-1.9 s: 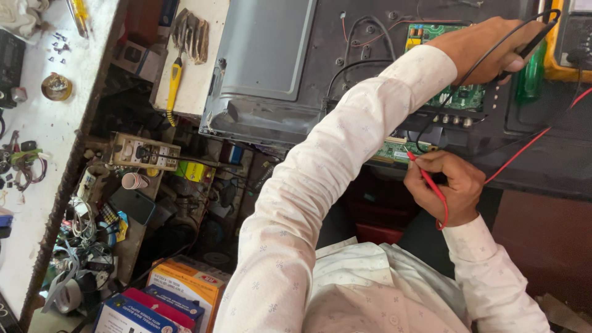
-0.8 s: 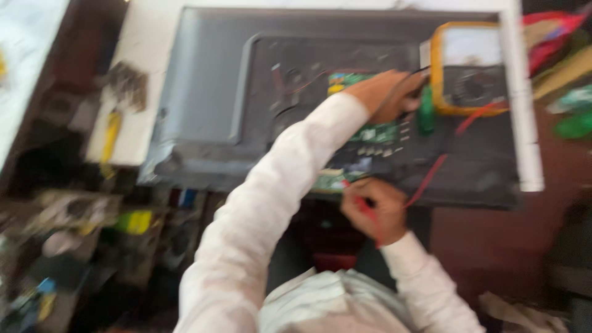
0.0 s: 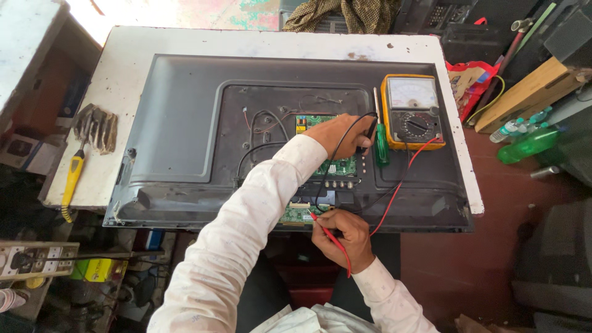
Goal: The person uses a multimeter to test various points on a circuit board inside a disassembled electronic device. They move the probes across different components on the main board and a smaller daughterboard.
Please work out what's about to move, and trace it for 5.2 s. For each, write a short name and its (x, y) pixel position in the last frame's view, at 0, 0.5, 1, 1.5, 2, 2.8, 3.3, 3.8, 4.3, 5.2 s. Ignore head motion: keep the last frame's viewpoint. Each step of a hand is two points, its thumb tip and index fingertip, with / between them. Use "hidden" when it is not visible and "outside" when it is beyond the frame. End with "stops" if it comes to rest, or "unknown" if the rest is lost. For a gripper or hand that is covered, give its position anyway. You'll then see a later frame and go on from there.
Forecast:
red multimeter probe: (327, 230) (322, 225) (330, 287) (327, 330) (199, 290) (110, 302) (89, 324) outside outside outside
black multimeter probe: (369, 132) (366, 136) (388, 155) (385, 186) (269, 148) (197, 147) (197, 160) (171, 174) (47, 193) outside
left hand: (367, 144)/(366, 140) (363, 145)/(371, 124) (384, 167)/(389, 154) (382, 197)/(383, 185) (265, 160)/(268, 148) (196, 156)/(199, 145) (197, 168)/(199, 155) (171, 188)/(174, 177) (38, 181)/(44, 174) outside
right hand: (315, 224)/(324, 223) (312, 219)/(319, 219) (318, 272)/(330, 278) (314, 313)/(325, 319) (186, 276)/(191, 277) (103, 286)/(105, 288) (82, 308)/(82, 311) outside outside outside

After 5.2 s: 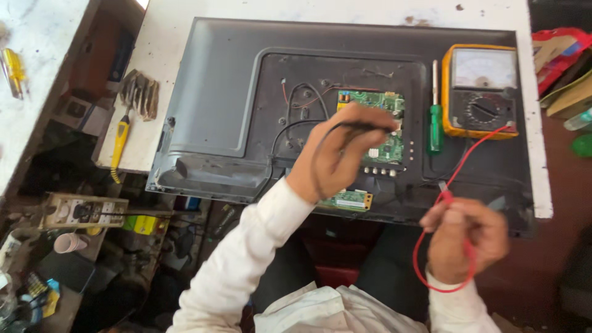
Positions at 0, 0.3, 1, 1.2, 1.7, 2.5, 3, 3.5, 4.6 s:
red multimeter probe: (455, 213) (475, 203) (456, 140) (438, 137) (427, 122) (419, 86) (439, 64) (478, 57) (443, 76)
black multimeter probe: (365, 127) (290, 184) (336, 142) (322, 135) (329, 124) (329, 86) (361, 105) (419, 92) hidden
left hand: (371, 134)/(383, 124) (305, 185)/(302, 173) (353, 136)/(348, 127) (337, 131)/(332, 123) (346, 118)/(339, 109) (342, 83)/(343, 70) (381, 92)/(385, 68) (424, 93)/(423, 100) (461, 147)/(454, 151)
right hand: (452, 209)/(459, 208) (463, 201)/(468, 197) (449, 133)/(450, 136) (428, 129)/(429, 129) (418, 116)/(422, 113) (414, 80)/(411, 82) (440, 62)/(435, 65) (491, 53)/(470, 64) (437, 71)/(435, 75)

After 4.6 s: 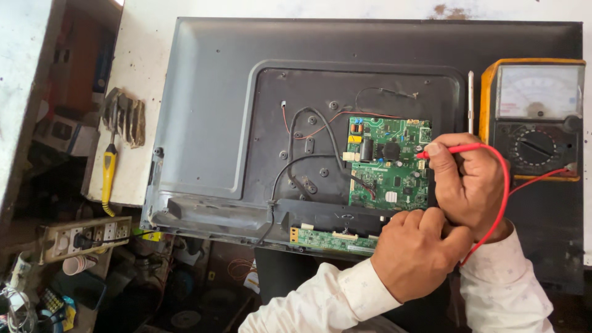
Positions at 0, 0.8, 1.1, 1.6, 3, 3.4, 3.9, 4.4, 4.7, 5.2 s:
red multimeter probe: (442, 151) (413, 209) (396, 223) (390, 220) (408, 197) (415, 190) (432, 181) (432, 178) (433, 175) (441, 166)
left hand: (459, 242)/(449, 246) (432, 293)/(430, 285) (409, 292)/(407, 285) (403, 284)/(403, 281) (425, 256)/(426, 256) (430, 250)/(431, 249) (439, 246)/(434, 249) (441, 244)/(435, 248) (442, 240)/(435, 244) (447, 235)/(442, 239)
right hand: (434, 145)/(433, 146) (405, 206)/(408, 203) (388, 220)/(390, 219) (380, 215)/(383, 215) (398, 192)/(401, 192) (404, 185)/(408, 186) (424, 178)/(423, 175) (428, 177)/(429, 172) (428, 174)/(429, 170) (445, 168)/(440, 162)

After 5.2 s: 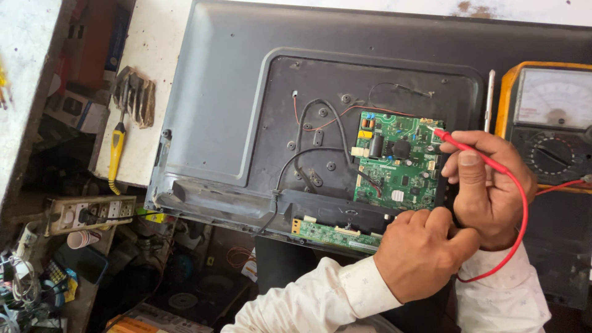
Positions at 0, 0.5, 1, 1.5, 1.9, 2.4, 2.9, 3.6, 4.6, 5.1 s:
red multimeter probe: (462, 147) (447, 159) (446, 158) (449, 159) (446, 160) (441, 160) (428, 167) (427, 169) (414, 168) (413, 162)
left hand: (459, 247)/(452, 251) (469, 244)/(462, 244) (481, 237)/(476, 234) (481, 237)/(474, 238) (477, 233)/(470, 234) (473, 230)/(467, 232) (461, 234)/(459, 233) (461, 233)/(460, 230) (443, 227)/(444, 224) (432, 224)/(430, 226)
right hand: (468, 149)/(461, 142) (446, 155)/(444, 150) (436, 158)/(440, 149) (446, 158)/(442, 151) (442, 158)/(439, 153) (438, 159)/(435, 155) (426, 166)/(421, 161) (424, 168)/(421, 162) (409, 168)/(406, 163) (416, 160)/(412, 158)

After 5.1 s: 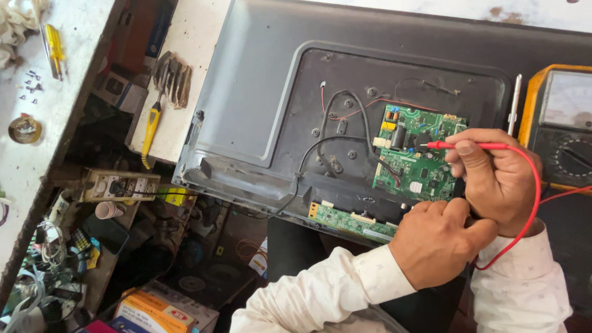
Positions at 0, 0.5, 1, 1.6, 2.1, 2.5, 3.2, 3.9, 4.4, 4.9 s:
red multimeter probe: (458, 145) (440, 147) (443, 142) (491, 133) (475, 135) (485, 128) (487, 128) (465, 120) (456, 119) (485, 123)
left hand: (477, 237)/(473, 239) (469, 230)/(465, 232) (459, 229)/(456, 231) (458, 226)/(451, 229) (455, 227)/(448, 230) (466, 222)/(458, 226) (473, 224)/(463, 226) (479, 220)/(470, 221) stops
right hand: (463, 142)/(455, 140) (441, 143)/(435, 143) (451, 140)/(444, 142) (505, 134)/(493, 131) (486, 133)/(474, 135) (494, 123)/(482, 127) (499, 124)/(488, 130) (459, 116)/(459, 110) (450, 117)/(450, 109) (489, 114)/(478, 120)

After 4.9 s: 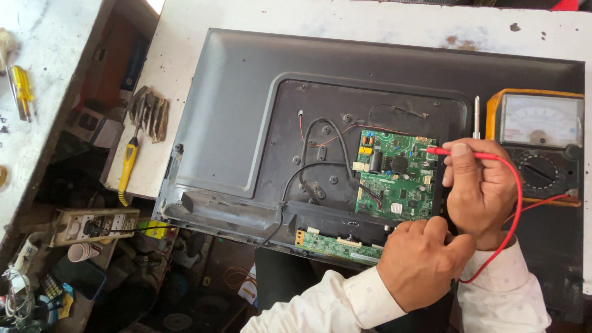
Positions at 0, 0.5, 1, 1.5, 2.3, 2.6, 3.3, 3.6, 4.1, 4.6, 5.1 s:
red multimeter probe: (455, 154) (456, 160) (456, 161) (453, 162) (459, 144) (454, 144) (430, 147) (429, 142) (427, 138) (432, 143) (432, 144)
left hand: (462, 256)/(452, 257) (460, 261)/(455, 263) (461, 264)/(454, 268) (458, 266)/(452, 269) (472, 238)/(463, 242) (470, 236)/(462, 239) (475, 229)/(475, 226) (473, 223)/(474, 219) (474, 222)/(472, 219) (479, 228)/(478, 224) (478, 229)/(479, 224)
right hand: (459, 145)/(448, 150) (454, 148)/(448, 157) (453, 149)/(447, 161) (453, 152)/(447, 162) (469, 135)/(457, 145) (461, 135)/(450, 143) (426, 145)/(423, 139) (427, 139)/(423, 134) (426, 135)/(422, 132) (431, 140)/(427, 136) (430, 141)/(427, 137)

